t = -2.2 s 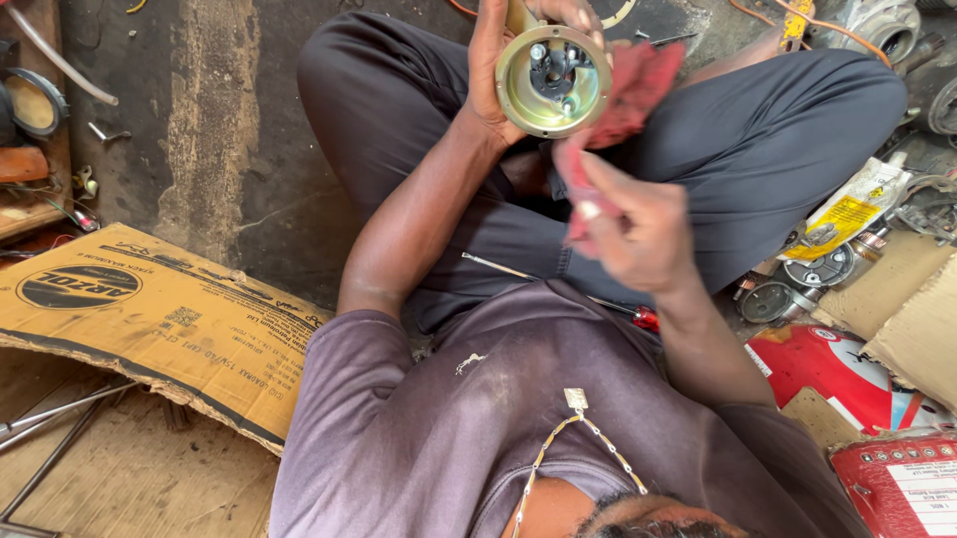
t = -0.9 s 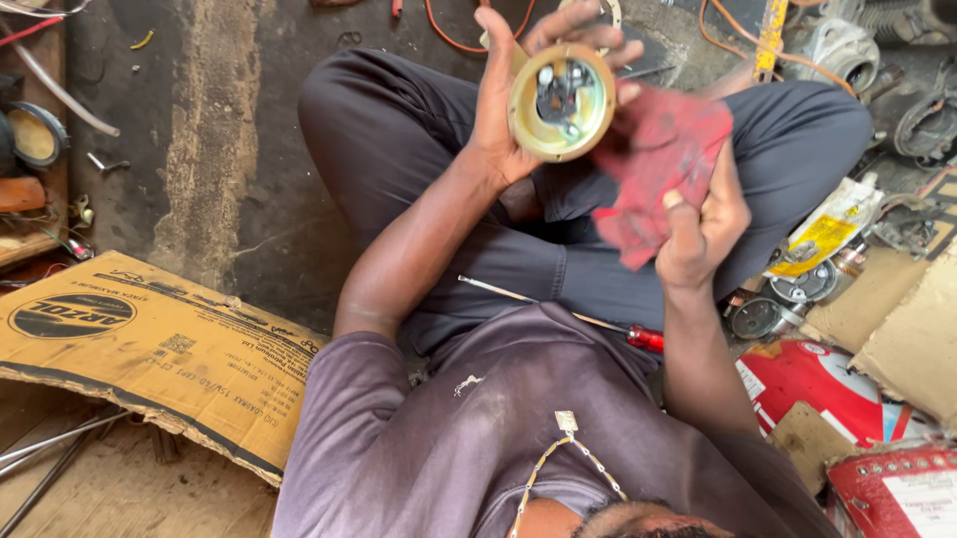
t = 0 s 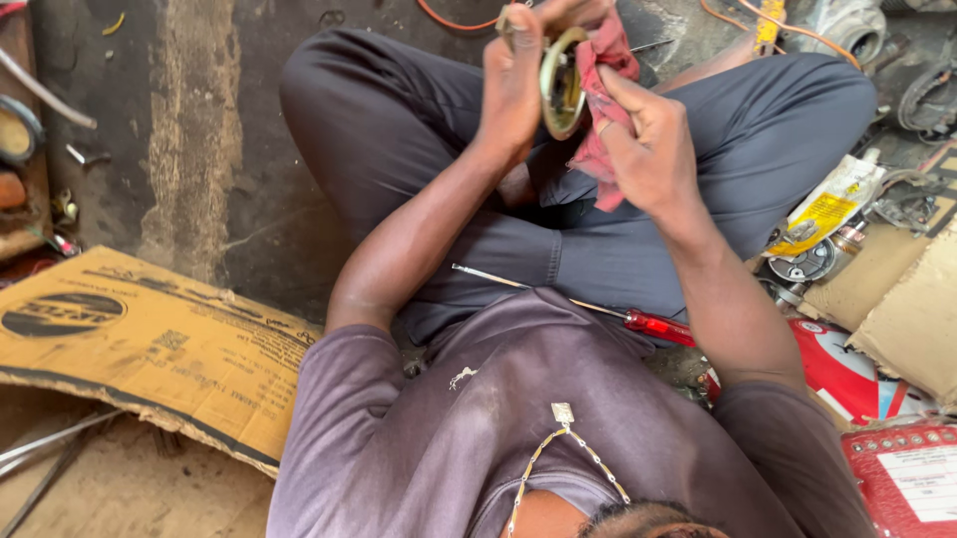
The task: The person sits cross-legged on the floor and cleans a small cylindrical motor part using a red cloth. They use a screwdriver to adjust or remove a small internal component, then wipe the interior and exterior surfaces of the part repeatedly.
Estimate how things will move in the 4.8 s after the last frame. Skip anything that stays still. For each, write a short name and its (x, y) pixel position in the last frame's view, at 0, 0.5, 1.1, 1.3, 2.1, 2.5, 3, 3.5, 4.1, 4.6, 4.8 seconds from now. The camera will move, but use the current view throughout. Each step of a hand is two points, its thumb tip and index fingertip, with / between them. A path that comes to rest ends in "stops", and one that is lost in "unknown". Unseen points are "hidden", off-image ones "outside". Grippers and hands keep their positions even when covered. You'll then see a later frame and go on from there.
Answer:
round brass-coloured motor part with bracket: (562, 82) (559, 73) (578, 86) (576, 87) (574, 91) (579, 88) (583, 87) (582, 91) (587, 96) (578, 115) (579, 131)
red cloth: (606, 102) (681, 82) (618, 96) (623, 67) (611, 84) (617, 80) (623, 85) (621, 85) (628, 81) (722, 116) (760, 128)
left hand: (516, 15)/outside outside/(574, 0) (548, 21)/(606, 27) (541, 31)/(603, 18) (522, 21)/(595, 16) (529, 18)/(591, 21) (539, 10)/(606, 22) (543, 14)/(591, 24) (550, 16)/(610, 22) (529, 13)/(627, 11) (527, 27)/(630, 29)
right hand: (614, 128)/(602, 81) (689, 106)/(727, 10) (607, 107)/(598, 64) (601, 112)/(608, 61) (607, 137)/(585, 93) (615, 126)/(603, 77) (635, 135)/(612, 80) (626, 132)/(605, 88) (618, 139)/(609, 73) (789, 137)/(792, 51) (839, 175)/(856, 74)

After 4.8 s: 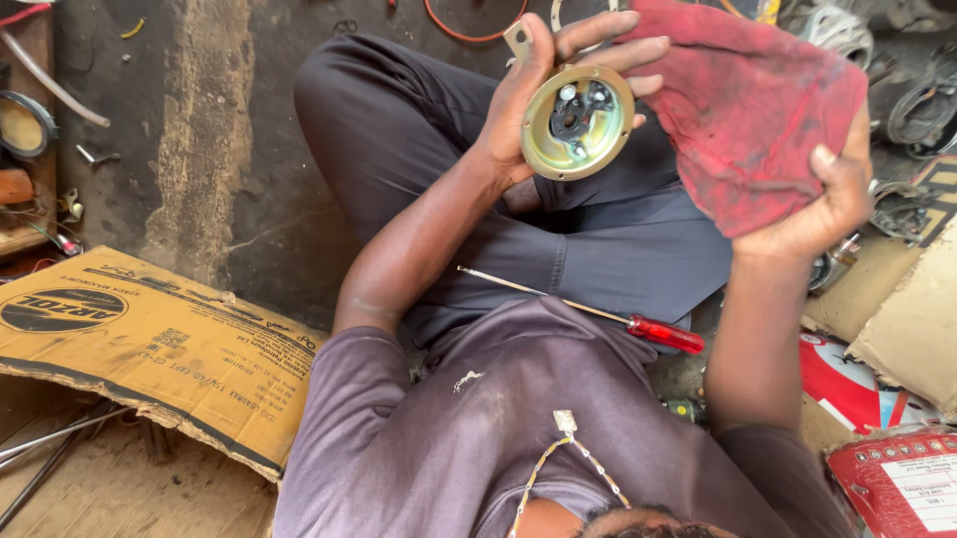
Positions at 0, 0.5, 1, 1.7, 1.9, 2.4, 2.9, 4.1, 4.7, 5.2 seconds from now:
round brass-coloured motor part with bracket: (577, 121) (581, 185) (576, 163) (645, 135) (656, 87) (630, 29) (612, 23) (633, 32) (590, 16) (610, 30)
red cloth: (752, 117) (905, 190) (914, 260) (799, 190) (814, 147) (802, 76) (752, 45) (714, 28) (658, 103) (670, 95)
left hand: (526, 20)/(625, 22) (525, 93)/(631, 84) (555, 130)/(579, 115) (630, 104)/(625, 96) (666, 57)/(643, 45) (650, 31)/(627, 1) (622, 12)/(609, 3) (659, 55)/outside (583, 47)/outside (633, 62)/(621, 10)
right hand: (829, 158)/(842, 62) (826, 248)/(883, 148) (868, 283)/(956, 209) (766, 168)/(838, 89) (669, 119)/(758, 18) (698, 27)/outside (674, 67)/outside (679, 71)/outside (663, 137)/(740, 59) (669, 124)/(779, 19)

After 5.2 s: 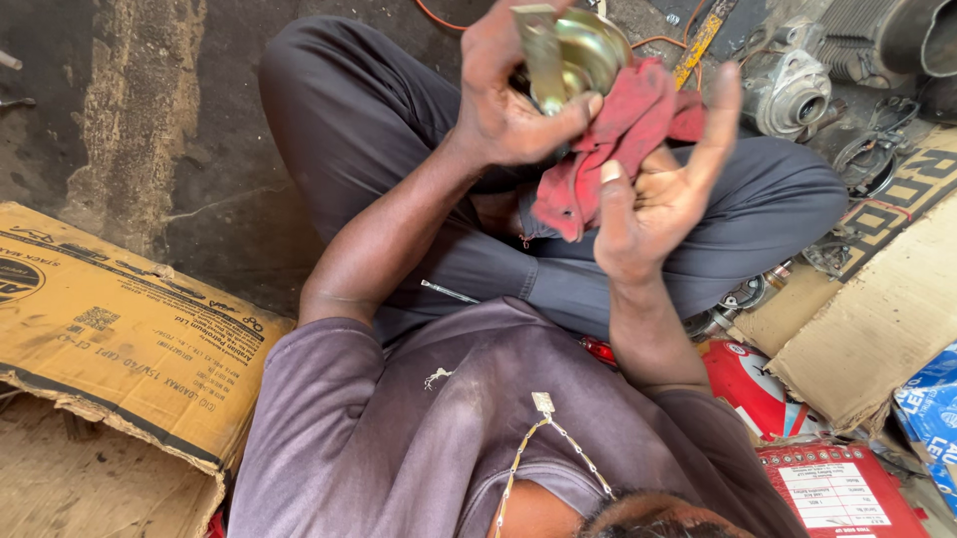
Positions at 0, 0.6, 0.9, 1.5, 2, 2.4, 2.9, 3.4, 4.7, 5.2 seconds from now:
round brass-coloured motor part with bracket: (573, 63) (559, 32) (582, 51) (577, 79) (576, 90) (583, 68) (590, 85) (596, 92) (599, 58) (589, 71)
red cloth: (619, 138) (635, 129) (669, 87) (639, 91) (634, 93) (615, 136) (645, 104) (657, 111) (624, 123) (629, 113)
left hand: (590, 100)/(585, 46) (562, 51)/(538, 15) (589, 81)/(578, 26) (600, 117)/(602, 30) (609, 137)/(628, 57) (602, 60)/(600, 28) (634, 84)/(627, 49) (586, 109)/(631, 36) (592, 19)/(591, 39) (577, 17)/(590, 19)
right hand: (615, 166)/(726, 86) (635, 170)/(714, 100) (659, 146)/(751, 81) (636, 141)/(695, 69) (635, 155)/(664, 72) (614, 190)/(636, 132) (653, 142)/(684, 86) (663, 163)/(717, 86) (586, 156)/(565, 110) (619, 128)/(687, 56)

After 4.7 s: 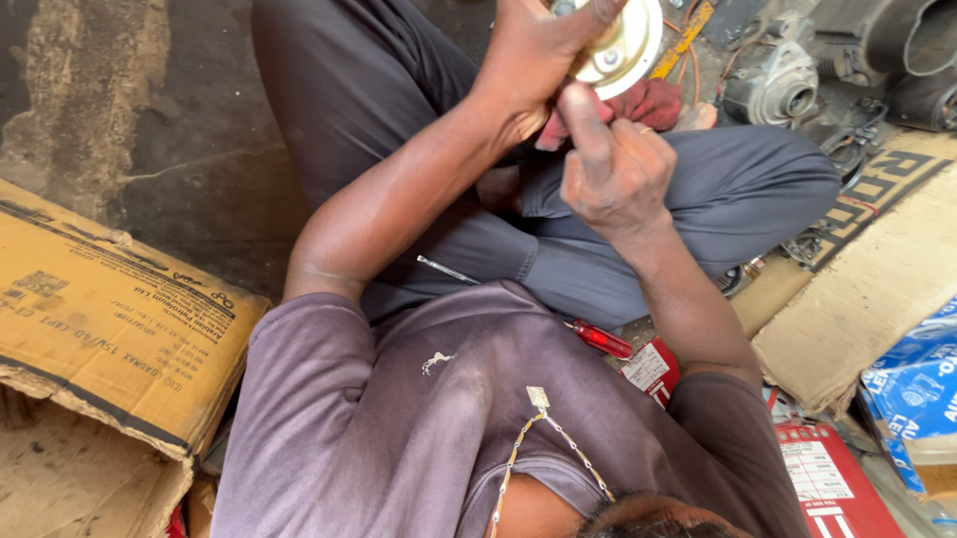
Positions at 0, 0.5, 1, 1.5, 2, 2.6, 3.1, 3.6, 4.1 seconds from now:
round brass-coloured motor part with bracket: (613, 39) (606, 50) (641, 50) (587, 36) (587, 32) (596, 46) (595, 51) (606, 55) (594, 71)
red cloth: (634, 106) (645, 95) (663, 124) (610, 113) (599, 109) (594, 124) (593, 123) (591, 109) (591, 120)
left hand: outside/(606, 19) outside (582, 1)/(614, 26) (494, 11)/outside (516, 33)/outside outside outside/(623, 10) outside/(662, 51) (588, 1)/(615, 33)
right hand: (589, 139)/(581, 86) (629, 111)/(714, 39) (654, 80)/(719, 45) (612, 147)/(623, 107) (587, 144)/(646, 81) (583, 162)/(625, 97) (585, 155)/(618, 99) (621, 122)/(634, 61) (570, 155)/(557, 116)

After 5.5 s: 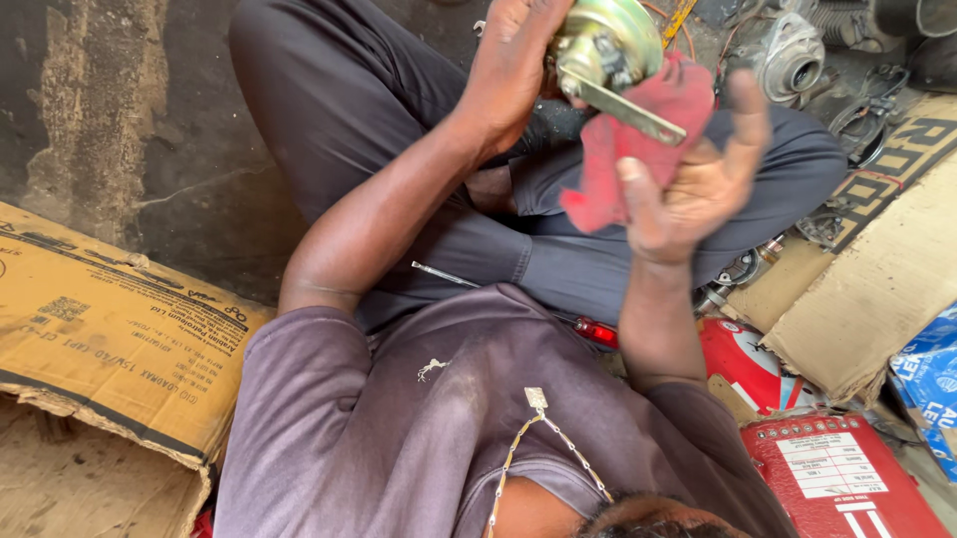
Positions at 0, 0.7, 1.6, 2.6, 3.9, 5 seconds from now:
round brass-coloured motor part with bracket: (607, 48) (611, 126) (602, 101) (595, 103) (593, 103) (586, 100)
red cloth: (640, 138) (667, 139) (736, 169) (628, 156) (629, 169) (665, 123)
left hand: outside/(589, 38) (630, 64)/(657, 94) (587, 20)/(620, 61) (587, 30)/(618, 67) (538, 39)/(588, 83) (572, 15)/(604, 67)
right hand: (635, 159)/(749, 83) (657, 194)/(767, 102) (769, 211)/(894, 142) (611, 195)/(727, 160) (603, 206)/(755, 179) (656, 160)/(732, 151)

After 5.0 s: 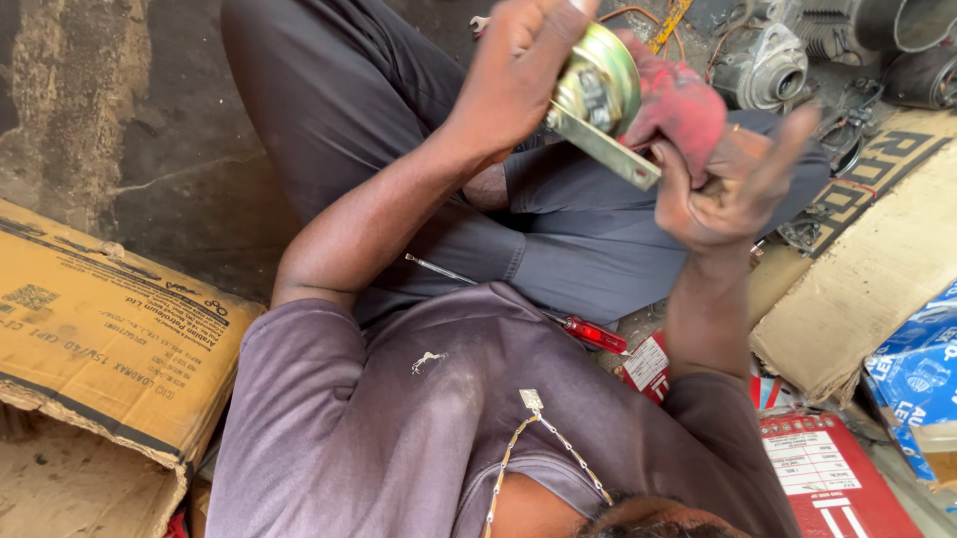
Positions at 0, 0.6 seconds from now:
round brass-coloured motor part with bracket: (594, 84) (579, 140)
red cloth: (673, 108) (642, 146)
left hand: outside/(613, 52) (616, 60)/(624, 114)
right hand: (660, 148)/(742, 133) (618, 199)/(618, 218)

